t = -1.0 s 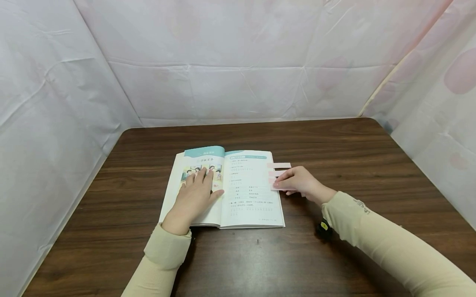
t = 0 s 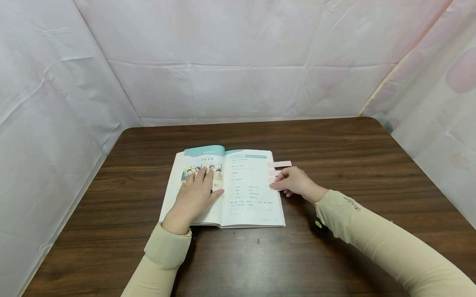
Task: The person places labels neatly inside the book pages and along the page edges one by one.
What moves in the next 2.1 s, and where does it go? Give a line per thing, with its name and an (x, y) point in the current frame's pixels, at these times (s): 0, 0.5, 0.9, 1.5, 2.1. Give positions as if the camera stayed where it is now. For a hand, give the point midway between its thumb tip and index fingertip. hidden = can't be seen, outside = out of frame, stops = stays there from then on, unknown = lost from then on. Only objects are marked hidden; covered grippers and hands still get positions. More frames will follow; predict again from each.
right hand: (274, 187) (274, 189) (274, 189) (287, 187) (295, 185)

